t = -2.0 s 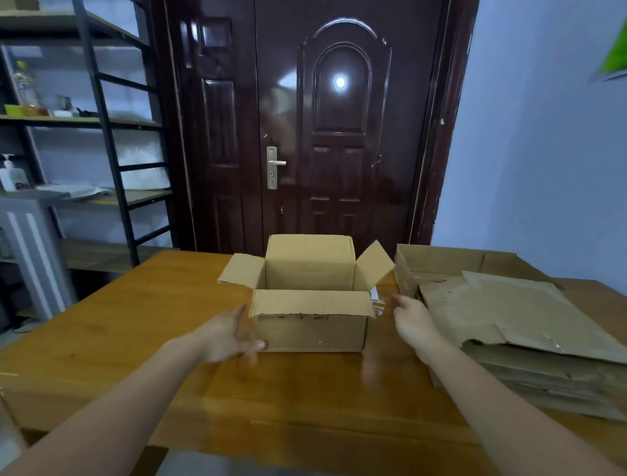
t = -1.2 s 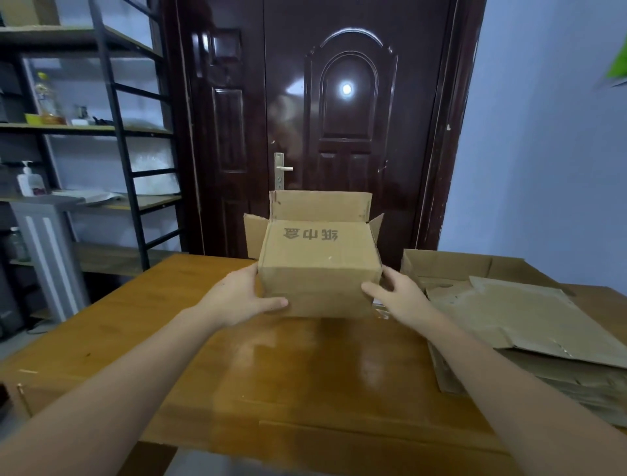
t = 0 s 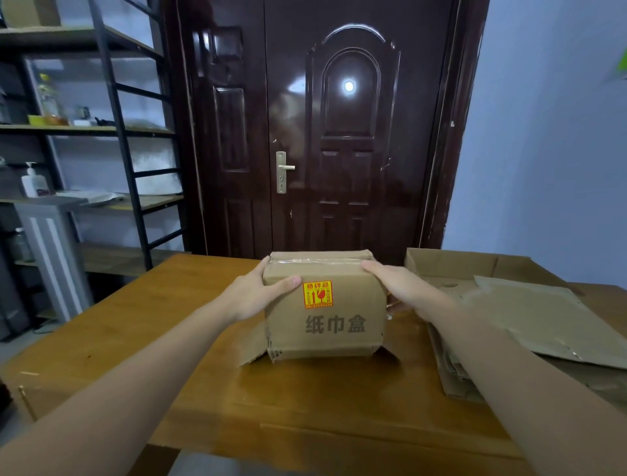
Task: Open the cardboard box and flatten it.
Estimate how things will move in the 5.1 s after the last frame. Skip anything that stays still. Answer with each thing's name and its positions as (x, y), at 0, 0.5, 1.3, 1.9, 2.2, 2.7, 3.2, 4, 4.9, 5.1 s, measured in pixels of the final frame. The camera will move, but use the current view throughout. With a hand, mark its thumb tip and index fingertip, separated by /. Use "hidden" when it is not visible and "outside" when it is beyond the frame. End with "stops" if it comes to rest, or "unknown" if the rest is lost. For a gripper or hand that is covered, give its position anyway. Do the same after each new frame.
small cardboard box with yellow fragile sticker: (324, 305) (324, 300) (316, 306) (326, 294) (323, 298) (317, 324) (312, 331) (315, 347) (329, 337) (329, 337)
left hand: (302, 276)/(278, 254) (298, 262)/(266, 247) (271, 361)/(250, 287) (279, 337)/(264, 276) (281, 338)/(264, 276) (271, 370)/(261, 294) (300, 392)/(264, 326) (321, 355)/(320, 312) (336, 357)/(328, 316) (336, 352)/(329, 316)
right hand: (364, 257)/(367, 269) (356, 273)/(378, 254) (370, 340)/(377, 280) (372, 334)/(385, 282) (368, 328)/(380, 279) (364, 351)/(361, 311) (352, 310)/(368, 275) (350, 347)/(332, 315) (344, 354)/(336, 320) (345, 350)/(338, 322)

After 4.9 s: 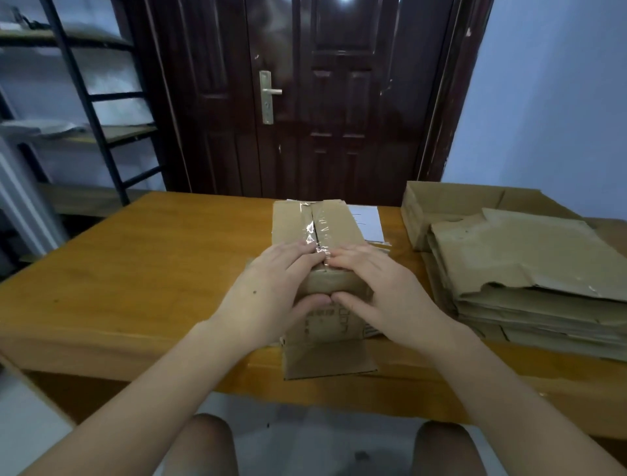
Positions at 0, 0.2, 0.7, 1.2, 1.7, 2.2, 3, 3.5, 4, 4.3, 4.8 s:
small cardboard box with yellow fragile sticker: (319, 277) (319, 277) (320, 277) (320, 277) (321, 278) (321, 276) (315, 279) (314, 278) (317, 278) (325, 284) (327, 293)
left hand: (328, 299)/(319, 254) (328, 293)/(320, 254) (326, 285)/(320, 253) (329, 291)/(321, 251) (323, 290)/(320, 268) (316, 285)/(323, 274) (299, 273)/(304, 267) (313, 276)/(312, 247) (296, 276)/(305, 272) (271, 272)/(284, 263) (292, 248)/(270, 236)
right hand: (336, 295)/(328, 258) (338, 291)/(330, 260) (343, 284)/(333, 262) (345, 282)/(336, 283) (347, 277)/(340, 282) (341, 282)/(335, 276) (330, 282)/(327, 269) (326, 270)/(329, 259) (313, 273)/(326, 256) (356, 253)/(350, 233) (304, 273)/(348, 276)

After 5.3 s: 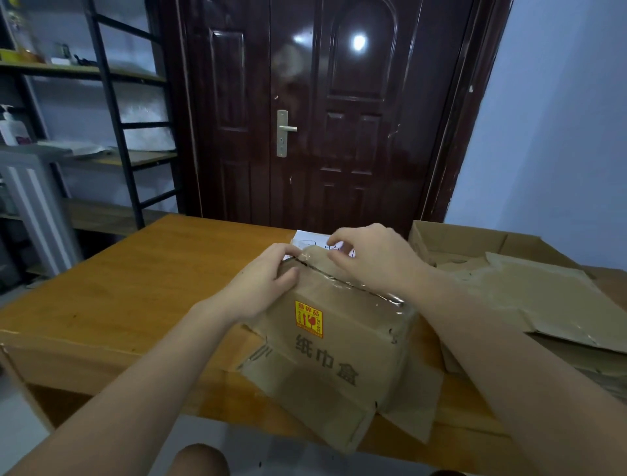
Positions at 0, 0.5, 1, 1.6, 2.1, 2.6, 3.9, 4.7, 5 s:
small cardboard box with yellow fragile sticker: (338, 329) (344, 332) (328, 340) stops
strip of clear packing tape: (348, 283) (336, 269) (329, 290) (329, 293) (329, 294) (331, 296) (329, 301) (331, 307) (329, 310)
left hand: (297, 268)/(303, 252) (317, 254)/(296, 242) (316, 275)/(319, 246) (308, 253)/(315, 238) (312, 250)/(306, 243) (314, 246)/(308, 250) (316, 263)/(312, 269) (321, 279)/(316, 276) (321, 275)/(317, 280)
right hand: (328, 247)/(328, 247) (316, 253)/(315, 244) (323, 252)/(328, 224) (324, 251)/(321, 244) (314, 254)/(317, 255) (322, 251)/(319, 249) (318, 277)/(321, 265) (322, 276)/(318, 275) (323, 294)/(321, 283)

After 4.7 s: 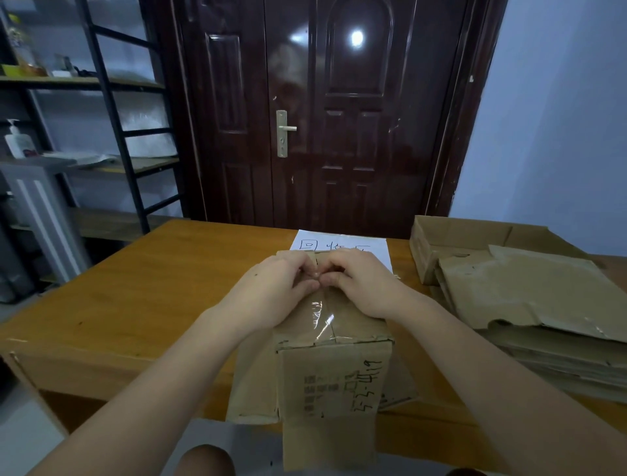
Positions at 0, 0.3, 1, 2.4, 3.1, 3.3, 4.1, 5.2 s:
small cardboard box with yellow fragile sticker: (329, 342) (329, 340) (326, 333) (332, 327) stops
strip of clear packing tape: (322, 308) (322, 311) (324, 311) (335, 310) (340, 322) (338, 331) (340, 329) (346, 340)
left hand: (318, 279)/(314, 276) (318, 275)/(314, 280) (326, 292)/(322, 279) (333, 322)/(335, 308) (337, 328)/(335, 321) (336, 336)/(337, 329) (333, 333)/(335, 325) (334, 335)/(332, 333)
right hand: (319, 276)/(316, 275) (320, 294)/(318, 283) (326, 297)/(328, 298) (339, 319)/(335, 303) (345, 334)/(342, 320) (346, 336)/(344, 328) (353, 333)/(348, 317) (343, 346)/(346, 330)

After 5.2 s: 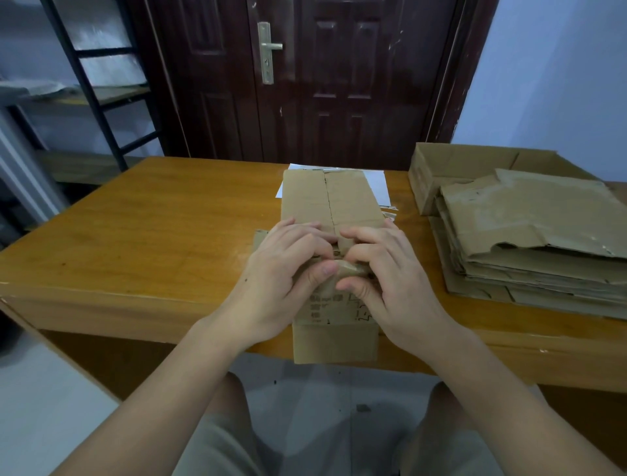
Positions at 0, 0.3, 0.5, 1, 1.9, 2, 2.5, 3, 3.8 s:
strip of clear packing tape: (345, 267) (340, 268) (340, 260) (343, 230) (426, 139) (446, 134) (452, 173) hidden hidden
left hand: (332, 260)/(330, 259) (344, 276)/(331, 261) (341, 266)/(330, 259) (345, 237)/(334, 238) (422, 149)/(397, 158) (426, 157)/(411, 151) (414, 164)/(410, 149) (363, 165)/(350, 148) (343, 242)/(347, 198)
right hand: (342, 272)/(344, 257) (346, 271)/(348, 259) (349, 263)/(344, 247) (359, 228)/(349, 220) (430, 137)/(421, 126) (453, 131)/(451, 131) (456, 153)/(449, 157) (374, 162)/(371, 132) (341, 249)/(334, 201)

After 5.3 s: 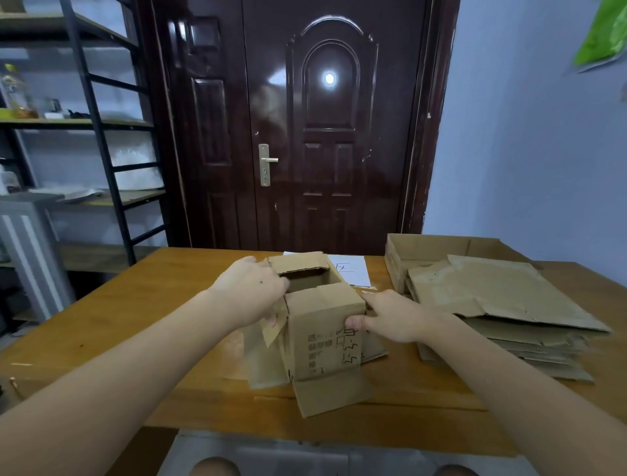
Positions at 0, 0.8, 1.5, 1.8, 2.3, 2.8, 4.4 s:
small cardboard box with yellow fragile sticker: (315, 324) (309, 311) (302, 309) (300, 312) (294, 311) (296, 309) hidden
left hand: (276, 315)/(279, 291) (343, 310)/(333, 294) (310, 322)/(305, 298) (294, 310)/(278, 291) (269, 313)/(240, 284) (265, 314)/(238, 306) unknown
right hand: (345, 319)/(343, 307) (340, 332)/(324, 282) (353, 323)/(315, 292) (349, 312)/(327, 260) (345, 315)/(366, 279) (336, 326)/(348, 285) unknown

